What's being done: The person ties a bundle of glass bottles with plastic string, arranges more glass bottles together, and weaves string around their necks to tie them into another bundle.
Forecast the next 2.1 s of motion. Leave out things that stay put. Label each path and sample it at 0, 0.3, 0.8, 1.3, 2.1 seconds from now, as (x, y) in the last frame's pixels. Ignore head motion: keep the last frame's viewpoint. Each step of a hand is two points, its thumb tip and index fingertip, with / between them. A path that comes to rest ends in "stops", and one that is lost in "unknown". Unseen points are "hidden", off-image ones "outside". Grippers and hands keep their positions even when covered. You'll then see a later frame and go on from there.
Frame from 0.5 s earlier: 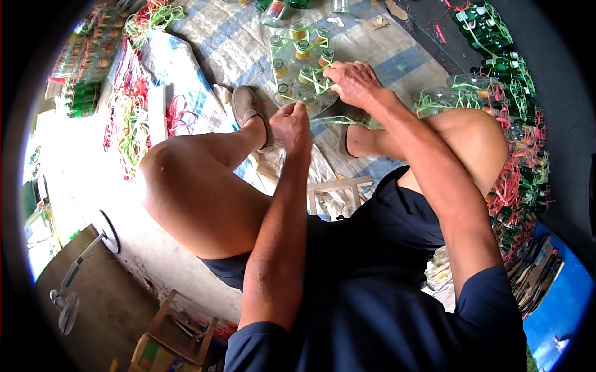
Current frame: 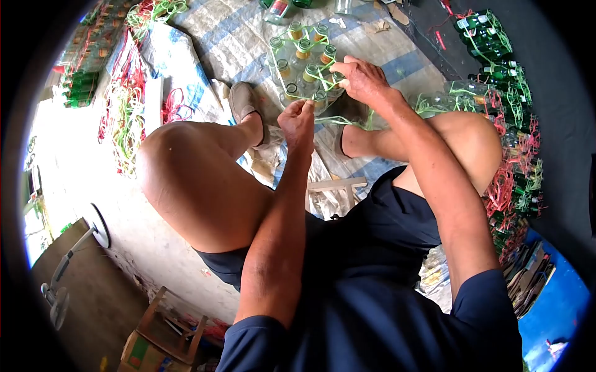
light green plastic string: (333, 119) (331, 123) (338, 127) (330, 147) (343, 139)
right hand: (344, 82)/(336, 68) (358, 76)/(345, 65) (293, 162)/(292, 149) (283, 207)/(282, 203) (275, 197)/(270, 200)

